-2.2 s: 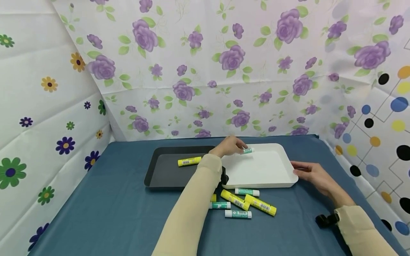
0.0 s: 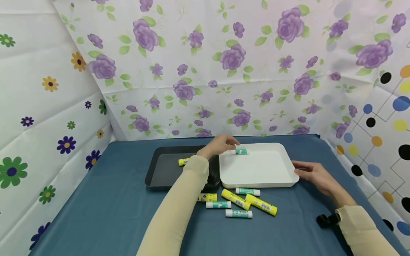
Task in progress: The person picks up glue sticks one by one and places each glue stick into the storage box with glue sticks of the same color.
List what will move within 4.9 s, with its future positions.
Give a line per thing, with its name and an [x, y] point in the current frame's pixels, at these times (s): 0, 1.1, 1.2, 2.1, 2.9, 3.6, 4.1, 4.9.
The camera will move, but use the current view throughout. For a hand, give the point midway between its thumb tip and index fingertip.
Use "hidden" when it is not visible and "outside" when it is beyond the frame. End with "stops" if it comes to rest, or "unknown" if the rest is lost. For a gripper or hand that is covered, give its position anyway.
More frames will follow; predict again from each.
left hand: [234, 145] [217, 157] [217, 158] [207, 178] [203, 189] [201, 194] stops

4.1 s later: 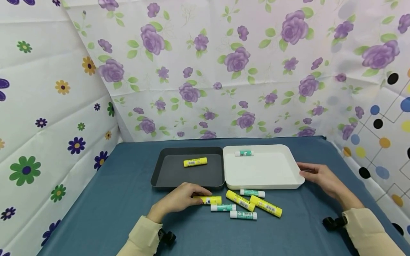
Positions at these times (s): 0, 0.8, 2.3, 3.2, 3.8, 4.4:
yellow glue stick: [208, 200] [208, 198] [202, 183] [196, 172] [195, 166] [193, 158]
left hand: [206, 196] [205, 196] [199, 181] [193, 171] [192, 165] [190, 156]

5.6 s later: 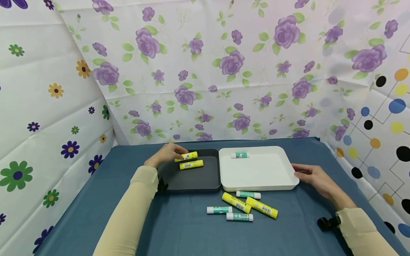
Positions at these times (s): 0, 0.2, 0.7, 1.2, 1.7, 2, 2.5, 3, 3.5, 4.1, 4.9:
left hand: [184, 154] [184, 155] [184, 157] [183, 157] [185, 154] [193, 155] [206, 169] [211, 189] [215, 198] [217, 202] [217, 206]

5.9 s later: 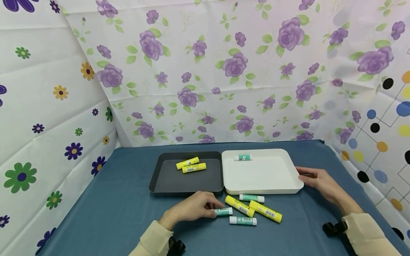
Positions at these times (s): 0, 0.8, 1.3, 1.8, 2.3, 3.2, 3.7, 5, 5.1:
green and white glue stick: [221, 212] [223, 205] [223, 204] [224, 200] [226, 195] [231, 186] [233, 183] [234, 171] [235, 168]
left hand: [219, 209] [221, 203] [221, 202] [222, 198] [223, 192] [228, 184] [229, 180] [231, 169] [231, 168]

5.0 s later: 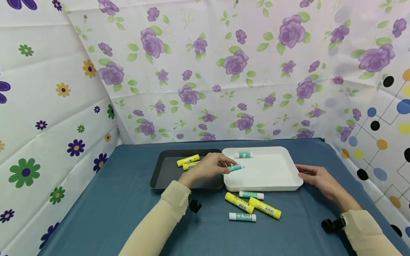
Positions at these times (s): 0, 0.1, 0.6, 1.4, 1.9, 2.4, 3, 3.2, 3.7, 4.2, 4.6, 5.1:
green and white glue stick: [234, 168] [235, 166] [234, 162] [244, 155] [247, 156] [251, 154] [254, 154] [250, 157] [247, 159] stops
left hand: [231, 166] [231, 165] [231, 161] [241, 155] [243, 155] [246, 153] [249, 155] [245, 156] [243, 157] [243, 159] [242, 155] [245, 154]

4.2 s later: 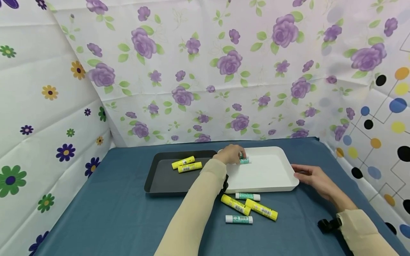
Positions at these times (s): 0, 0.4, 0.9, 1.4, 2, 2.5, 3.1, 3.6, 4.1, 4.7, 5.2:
left hand: [239, 160] [238, 156] [240, 155] [238, 159] [236, 173] [230, 187] [229, 202] [231, 208] [232, 211] [233, 216] [234, 217]

